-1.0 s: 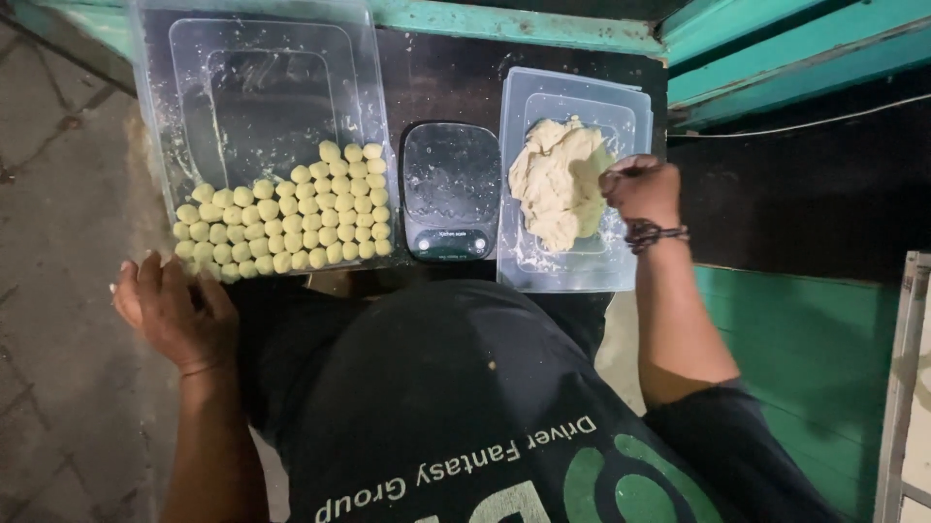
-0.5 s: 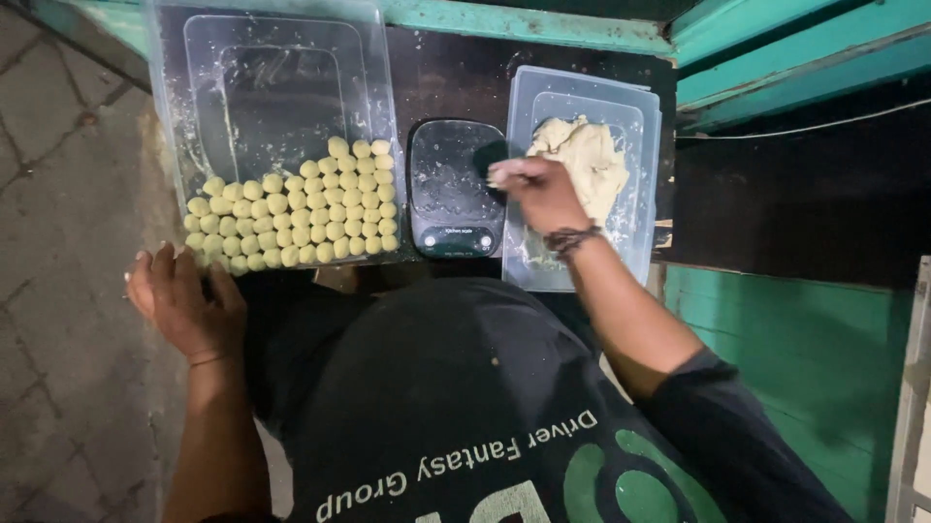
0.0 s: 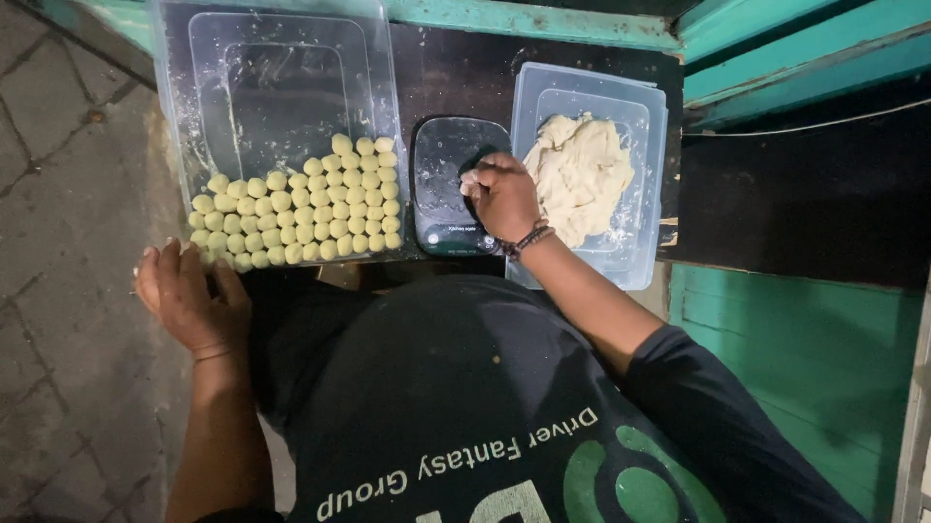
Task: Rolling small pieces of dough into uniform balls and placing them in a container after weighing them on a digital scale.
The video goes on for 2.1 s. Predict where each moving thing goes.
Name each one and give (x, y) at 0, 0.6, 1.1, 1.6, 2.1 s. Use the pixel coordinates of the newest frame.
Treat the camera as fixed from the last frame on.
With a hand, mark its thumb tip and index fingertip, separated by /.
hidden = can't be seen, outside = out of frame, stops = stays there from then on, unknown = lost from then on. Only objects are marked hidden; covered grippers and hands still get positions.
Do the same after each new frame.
right hand: (477, 185)/(469, 180) (475, 184)/(473, 191) (575, 150)/(571, 150) (571, 161)/(572, 171) (568, 146)/(560, 147)

